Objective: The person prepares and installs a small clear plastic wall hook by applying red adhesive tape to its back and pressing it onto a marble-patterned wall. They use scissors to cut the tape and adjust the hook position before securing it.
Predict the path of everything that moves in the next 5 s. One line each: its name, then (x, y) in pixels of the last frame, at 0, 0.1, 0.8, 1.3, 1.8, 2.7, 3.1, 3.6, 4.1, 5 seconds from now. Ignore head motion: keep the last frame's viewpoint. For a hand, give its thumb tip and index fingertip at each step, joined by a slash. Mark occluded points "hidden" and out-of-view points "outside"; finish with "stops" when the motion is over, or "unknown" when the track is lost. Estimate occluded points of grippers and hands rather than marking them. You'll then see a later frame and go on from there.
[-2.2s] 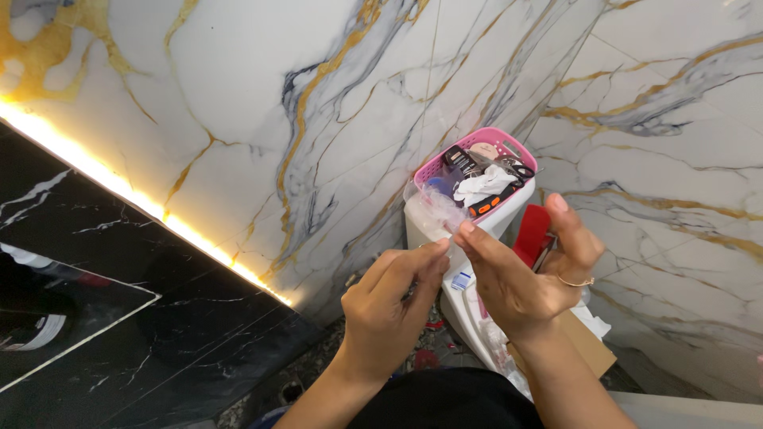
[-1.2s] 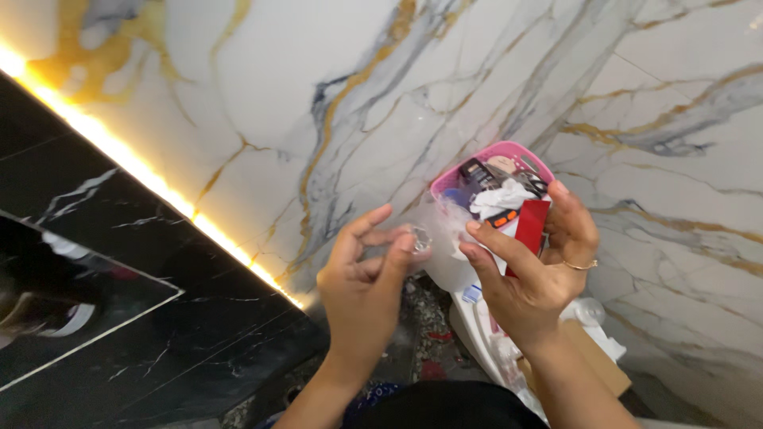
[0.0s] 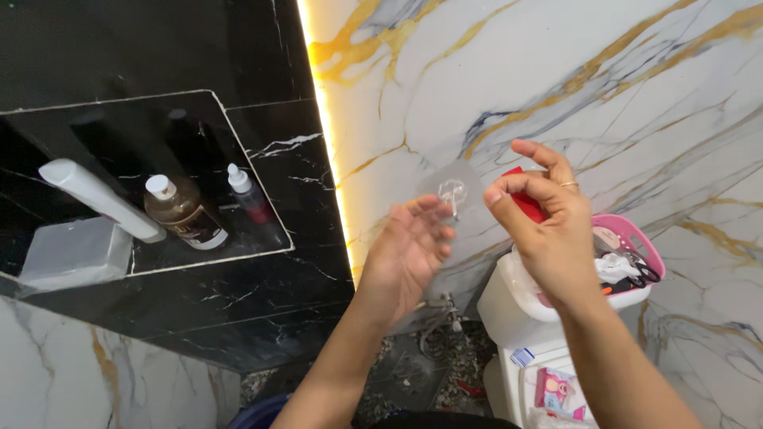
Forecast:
clear plastic wall hook: (452, 192) (439, 186) (377, 111) (381, 108) (380, 105) (381, 103) (378, 102) (374, 100) stops
roll of red adhesive tape: (526, 200) (507, 197) (443, 128) (445, 125) (445, 124) (445, 120) (449, 112) (441, 104) (438, 101) (440, 98)
left hand: (414, 214)/(437, 203) (421, 200)/(424, 190) (370, 126)/(357, 99) (375, 126)/(360, 96) (376, 126)/(361, 93) (371, 140)/(361, 91) (367, 134)/(358, 89) (370, 126)/(356, 89) (379, 127)/(358, 91) (357, 141)/(351, 88)
right hand: (487, 196)/(487, 196) (473, 189)/(473, 188) (396, 123)/(404, 125) (399, 120)/(406, 124) (398, 120)/(405, 123) (398, 115)/(404, 117) (395, 113)/(407, 115) (392, 108)/(396, 84) stops

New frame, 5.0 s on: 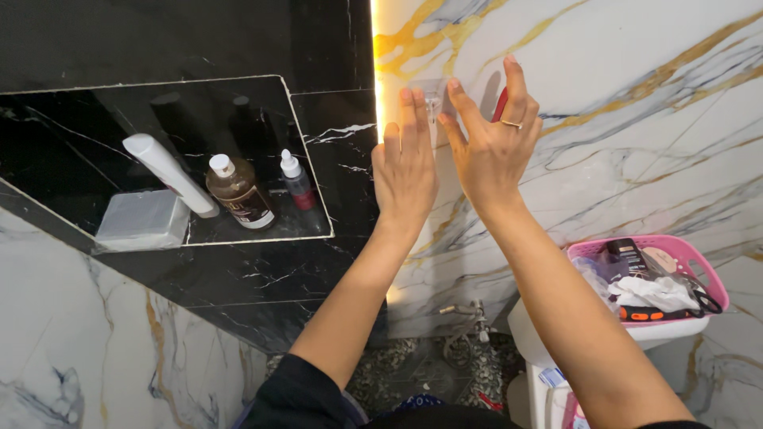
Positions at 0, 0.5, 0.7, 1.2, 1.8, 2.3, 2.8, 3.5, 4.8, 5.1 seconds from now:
clear plastic wall hook: (430, 102) (430, 100) (429, 100) (428, 102) (428, 104) (427, 104) (416, 100) (415, 98) (429, 96) (428, 101)
roll of red adhesive tape: (501, 106) (506, 103) (511, 96) (515, 106) (526, 137) (541, 163) (545, 244) (564, 231) (544, 213) (549, 211)
left hand: (410, 146)/(411, 93) (403, 136)/(412, 91) (399, 121)/(408, 86) (405, 116)/(409, 89) (412, 123)/(442, 85) (429, 131)/(440, 84) (425, 120)/(428, 86) (412, 114)/(429, 79) (419, 112)/(438, 78) (420, 116)/(438, 78)
right hand: (446, 119)/(455, 91) (451, 119)/(457, 87) (456, 118)/(459, 85) (483, 112)/(472, 84) (513, 125)/(541, 105) (519, 159)/(551, 136) (532, 238)/(555, 222) (541, 227)/(569, 210) (538, 212)/(539, 205) (544, 211)/(540, 201)

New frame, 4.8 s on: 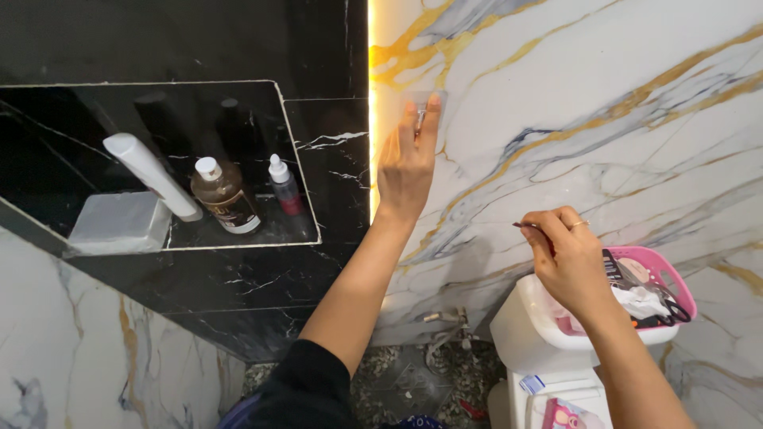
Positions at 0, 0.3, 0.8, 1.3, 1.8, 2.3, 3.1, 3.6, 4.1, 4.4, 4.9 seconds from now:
clear plastic wall hook: (421, 112) (420, 116) (417, 114) (424, 115) (429, 129) (431, 130) hidden hidden hidden hidden (430, 129)
roll of red adhesive tape: (531, 230) (536, 228) (548, 241) (555, 187) (478, 137) (463, 115) (464, 117) (466, 112) (465, 116) (474, 123) (477, 136)
left hand: (411, 126)/(431, 95) (412, 131)/(431, 95) (410, 124)/(428, 94) (418, 127)/(435, 100) (424, 132)/(436, 113) (427, 138)/(436, 124) (430, 137)/(421, 129) (429, 136)/(423, 129) (426, 134)/(424, 117) (427, 133)/(420, 122) (428, 136)/(423, 116)
right hand: (525, 229)/(526, 222) (531, 228)/(528, 218) (532, 235)/(542, 225) (537, 158)/(536, 154) (448, 115)/(468, 76) (435, 101)/(462, 70) (435, 106)/(465, 74) (437, 101)/(464, 70) (435, 105)/(463, 75) (445, 111)/(471, 79) (455, 111)/(485, 76)

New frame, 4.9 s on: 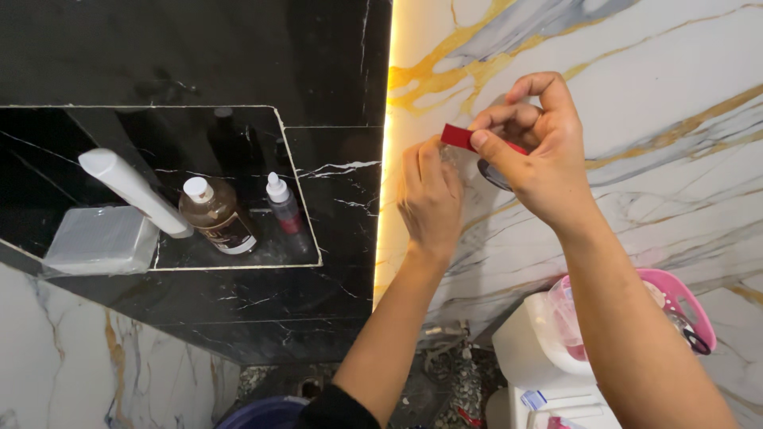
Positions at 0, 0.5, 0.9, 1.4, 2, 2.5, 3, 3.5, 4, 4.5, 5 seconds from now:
clear plastic wall hook: (445, 149) (441, 154) hidden hidden hidden hidden hidden hidden (450, 163) stops
roll of red adhesive tape: (500, 164) (510, 165) (487, 135) (490, 134) (480, 155) (477, 159) (480, 157) (475, 164) (509, 165) (505, 157) (504, 155)
left hand: (442, 156)/(438, 136) (441, 162)/(447, 144) (434, 134)/(443, 131) (435, 144)/(436, 142) (440, 157)/(417, 153) (433, 152)/(423, 151) (432, 150)/(426, 151) (428, 149)/(428, 152) stops
right hand: (476, 135)/(512, 97) (486, 130)/(520, 93) (456, 122)/(488, 86) (461, 119)/(492, 87) (449, 142)/(473, 114) (448, 142)/(479, 119) (444, 139)/(480, 115) (446, 151)/(477, 121) (476, 160)/(491, 153) (473, 146)/(482, 140) (474, 145)/(482, 138)

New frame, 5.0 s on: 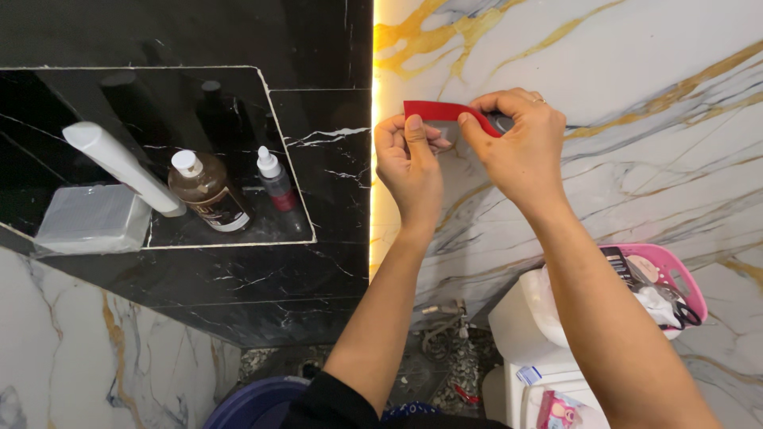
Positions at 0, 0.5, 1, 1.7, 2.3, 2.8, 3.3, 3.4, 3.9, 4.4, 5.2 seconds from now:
clear plastic wall hook: (438, 132) (439, 131) (438, 132) (428, 128) (513, 176) (591, 219) hidden hidden hidden hidden hidden
roll of red adhesive tape: (497, 124) (490, 125) (494, 127) (542, 119) (597, 194) (676, 269) (672, 292) (677, 292) (677, 298) (650, 307) (633, 305)
black-handled scissors: (681, 307) (681, 307) (681, 307) (681, 307) (681, 307) hidden hidden hidden hidden hidden (683, 337)
left hand: (416, 116)/(417, 120) (418, 113)/(419, 119) (422, 117)/(418, 121) (409, 125)/(416, 129) (522, 175)/(508, 146) (604, 277)/(599, 254) (600, 293)/(598, 279) (602, 290)/(601, 279) (610, 296)/(602, 282) (602, 303)/(596, 296) (611, 304)/(585, 294)
right hand: (467, 114)/(475, 107) (464, 115)/(474, 111) (466, 116)/(476, 113) (505, 103)/(515, 98) (552, 188)/(551, 186) (629, 276)/(627, 266) (636, 302)/(631, 294) (644, 302)/(634, 293) (650, 314)/(655, 279) (638, 307)/(641, 278) (669, 354)/(659, 334)

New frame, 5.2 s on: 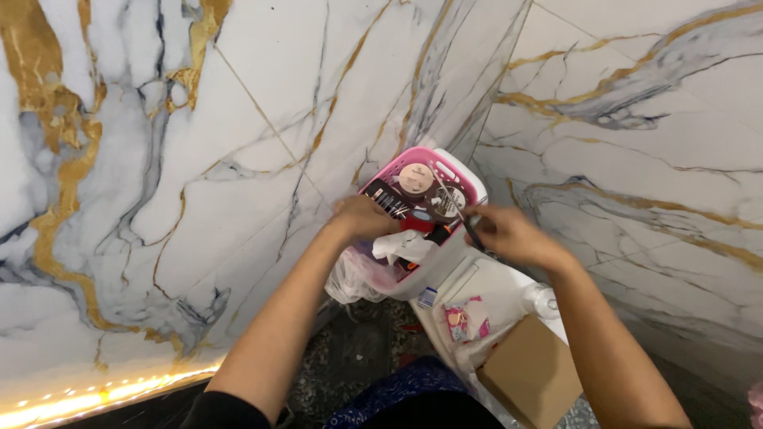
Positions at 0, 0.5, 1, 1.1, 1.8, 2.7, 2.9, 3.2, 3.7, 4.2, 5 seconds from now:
clear plastic wall hook: hidden hidden hidden hidden hidden hidden hidden hidden (307, 236) (244, 265) (55, 352)
roll of red adhesive tape: (418, 220) (419, 222) (414, 223) (413, 222) (413, 222) (409, 217) (409, 220) (438, 209) hidden hidden hidden
black-handled scissors: (467, 223) (424, 278) (414, 275) (413, 274) (416, 275) (412, 272) (416, 272) (416, 262) (413, 197) (339, 234) hidden
short strip of red tape: hidden hidden hidden hidden hidden hidden hidden (377, 223) (291, 186) (298, 232) (207, 257)
left hand: (405, 229)/(388, 229) (399, 230)/(389, 229) (398, 231)/(386, 232) (397, 231)/(385, 232) (403, 228)/(393, 234) (396, 228)/(382, 234) (389, 230)/(379, 229) (372, 229)/(368, 227) (275, 237)/(293, 179) (291, 294)/(310, 223) (112, 348)/outside
right hand: (471, 241)/(459, 224) (432, 291)/(412, 291) (403, 287)/(398, 281) (403, 285)/(398, 280) (405, 283)/(399, 279) (396, 282)/(398, 281) (399, 284)/(403, 273) (396, 270)/(402, 258) (422, 217)/(421, 197) (292, 255)/(291, 228) (233, 276)/(218, 235)

